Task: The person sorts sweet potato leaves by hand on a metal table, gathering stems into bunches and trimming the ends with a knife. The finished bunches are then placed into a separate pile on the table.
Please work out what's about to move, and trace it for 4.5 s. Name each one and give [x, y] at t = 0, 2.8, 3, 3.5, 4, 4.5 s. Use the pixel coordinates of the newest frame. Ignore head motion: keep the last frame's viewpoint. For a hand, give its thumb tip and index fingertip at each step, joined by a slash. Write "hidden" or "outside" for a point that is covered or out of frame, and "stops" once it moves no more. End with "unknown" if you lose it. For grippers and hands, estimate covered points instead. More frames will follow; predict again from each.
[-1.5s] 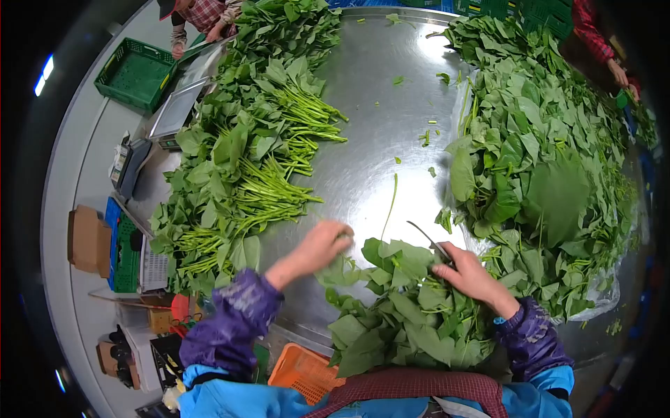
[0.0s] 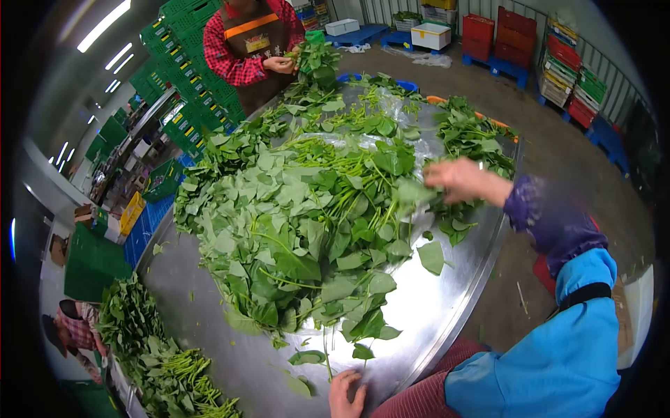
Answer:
heap of loose leaf scraps: [429, 194] [453, 183] stops
large bunch of sweet potato leaves: [361, 193] hidden [307, 163] [170, 228] outside [173, 410]

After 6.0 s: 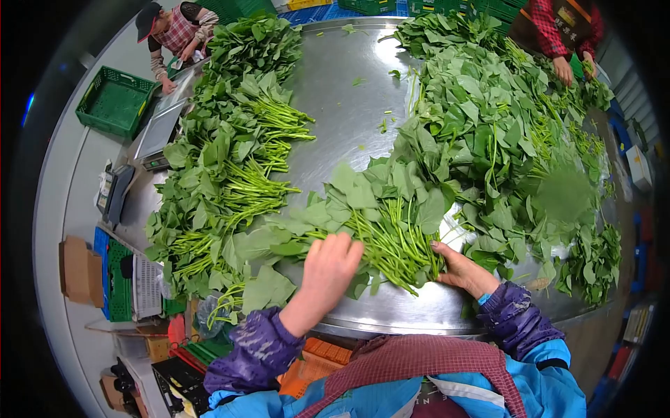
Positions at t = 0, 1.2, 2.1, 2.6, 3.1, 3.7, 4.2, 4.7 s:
curved knife with wooden handle: [531, 284] [531, 284] [531, 284] [531, 284] [519, 294] [471, 236] [485, 268] [531, 279]
large bunch of sweet potato leaves: [382, 225] [352, 241] [385, 220] [443, 240] [429, 232] [404, 224] [402, 222] [410, 173]
left hand: [352, 262]/[360, 248] [226, 309]/[210, 307] [384, 268]/[418, 241] [410, 272]/[443, 250] [421, 230]/[423, 193] [425, 230]/[413, 207] [421, 223]/[418, 206] [414, 210]/[441, 188]
right hand: [430, 243]/[418, 244] [413, 280]/[403, 252] [415, 284]/[401, 264] [452, 285]/[446, 267] [527, 304]/[527, 291] [457, 255]/[460, 243] [471, 284]/[473, 274] [515, 292]/[527, 273]

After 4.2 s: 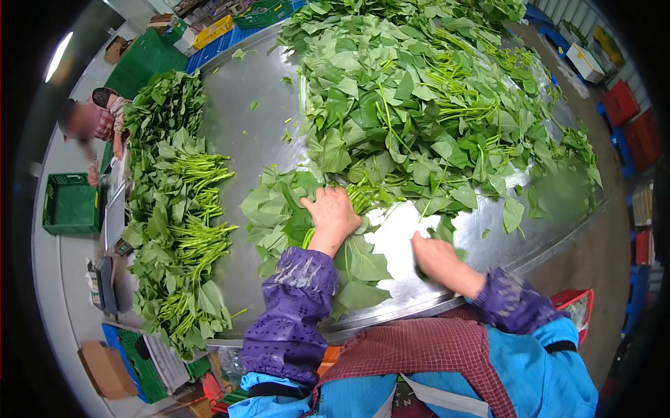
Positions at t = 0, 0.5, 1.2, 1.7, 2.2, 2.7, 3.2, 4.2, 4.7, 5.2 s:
curved knife with wooden handle: [419, 236] [468, 233] [363, 268] stops
large bunch of sweet potato leaves: [314, 225] [278, 187] [245, 210] stops
small bunch of sorted leafy stems: hidden hidden [287, 236] [246, 281] [257, 279] [241, 294] [270, 287] [257, 273] [281, 267] [207, 295]
left hand: [347, 214]/[339, 198] [326, 208]/[341, 176] [341, 298]/[336, 276] [306, 291]/[302, 273] [312, 293]/[302, 282] [298, 298]/[297, 292] [295, 307]/[290, 299] [292, 278]/[291, 269] [315, 282]/[314, 275] [227, 294]/[226, 286]
right hand: [424, 251]/[422, 241] [473, 244]/[477, 220] [322, 227]/[325, 220] [322, 276]/[323, 276] [311, 280]/[324, 273] [449, 124]/[422, 115] [335, 241]/[344, 245] [393, 290]/[383, 284] [330, 288]/[336, 281] [385, 203]/[378, 207]

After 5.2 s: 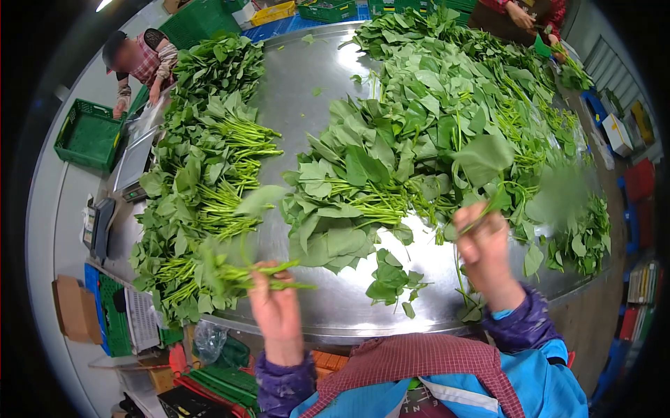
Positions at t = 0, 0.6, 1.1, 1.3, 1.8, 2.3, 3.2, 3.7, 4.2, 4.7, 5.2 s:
small bunch of sorted leafy stems: [243, 270] [250, 298] [296, 276] [299, 278] [281, 278] [257, 298] [298, 281] [237, 294] [267, 278] [319, 268] [297, 262]
stem with broad leaves: hidden hidden hidden hidden hidden hidden [324, 249] [506, 67] [487, 150] stops
left hand: [268, 273]/[268, 265] [293, 271]/[293, 276] [335, 272]/[334, 262] [348, 277]/[344, 267] [329, 274]/[326, 267] [295, 282]/[299, 273] [346, 273]/[347, 263] [264, 283]/[268, 273] [308, 275]/[307, 267] [375, 290]/[374, 281] [341, 270]/[342, 263]
right hand: [470, 218]/[460, 221] [391, 217]/[394, 223] [380, 275]/[384, 268] [376, 292]/[378, 279] [452, 217]/[446, 216] [390, 228]/[397, 222] [382, 268]/[382, 272] [482, 169]/[463, 172] [365, 243]/[371, 240] [376, 304]/[359, 299] [379, 270]/[380, 275]

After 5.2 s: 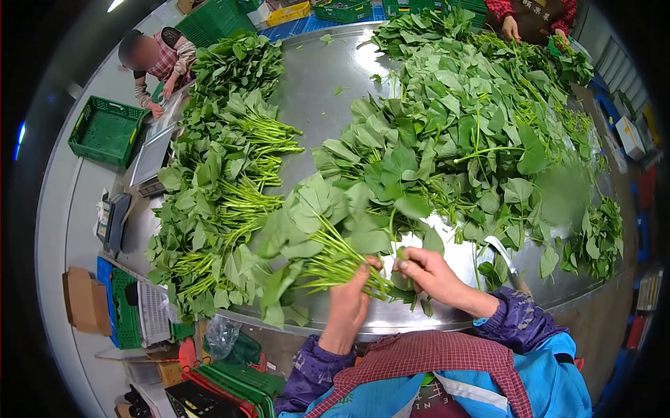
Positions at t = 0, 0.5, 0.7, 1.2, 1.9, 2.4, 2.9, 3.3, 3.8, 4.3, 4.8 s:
small bunch of sorted leafy stems: [319, 256] [287, 270] [274, 287] [290, 274] [328, 256] [302, 267] [299, 263] [301, 266] [318, 255] [268, 273] [295, 264]
left hand: [364, 265]/[364, 258] [332, 271]/[327, 263] [340, 268]/[330, 261] [325, 267]/[321, 258] [373, 264]/[366, 252] [341, 271]/[339, 264] [333, 268]/[332, 255] [346, 267]/[339, 263] [375, 261]/[376, 251] [342, 272]/[322, 250] [338, 272]/[333, 264]
right hand: [402, 265]/[402, 271] [523, 175]/[516, 167] [447, 195]/[446, 186] [431, 169]/[429, 171] [409, 275]/[414, 267] [513, 178]/[496, 171] [432, 165]/[434, 169] [438, 199]/[444, 209] [410, 262]/[410, 265] [453, 193]/[449, 175] [432, 189]/[427, 196]

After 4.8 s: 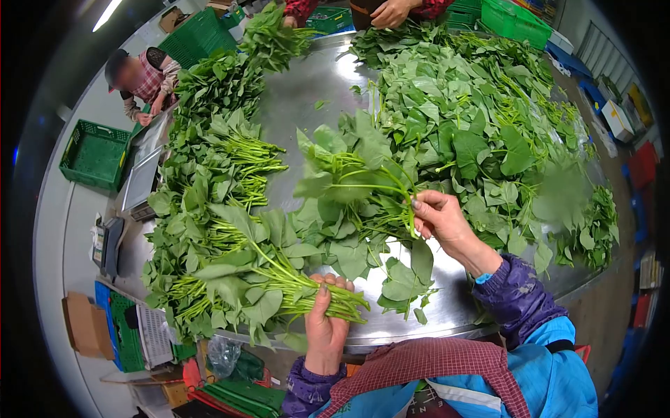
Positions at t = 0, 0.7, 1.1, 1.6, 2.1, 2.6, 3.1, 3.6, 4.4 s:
small bunch of sorted leafy stems: [283, 284] [306, 273] [306, 273] [298, 281] [300, 276] [275, 280] [305, 262] [316, 268] [269, 282]
left hand: [325, 290]/[320, 282] [354, 285]/[351, 275] [340, 282]/[343, 271] [360, 293]/[356, 280] [329, 287]/[331, 277] [298, 289]/[297, 272] [346, 288]/[342, 274] [363, 294]/[357, 279] [288, 300]/[283, 271]
right hand: [413, 200]/[409, 207] [401, 264]/[400, 257] [453, 227]/[444, 226] [397, 261]/[393, 276] [454, 183]/[437, 190] [392, 217]/[391, 225] [406, 280]/[403, 271] [399, 264]/[396, 266] [410, 217]/[413, 221]

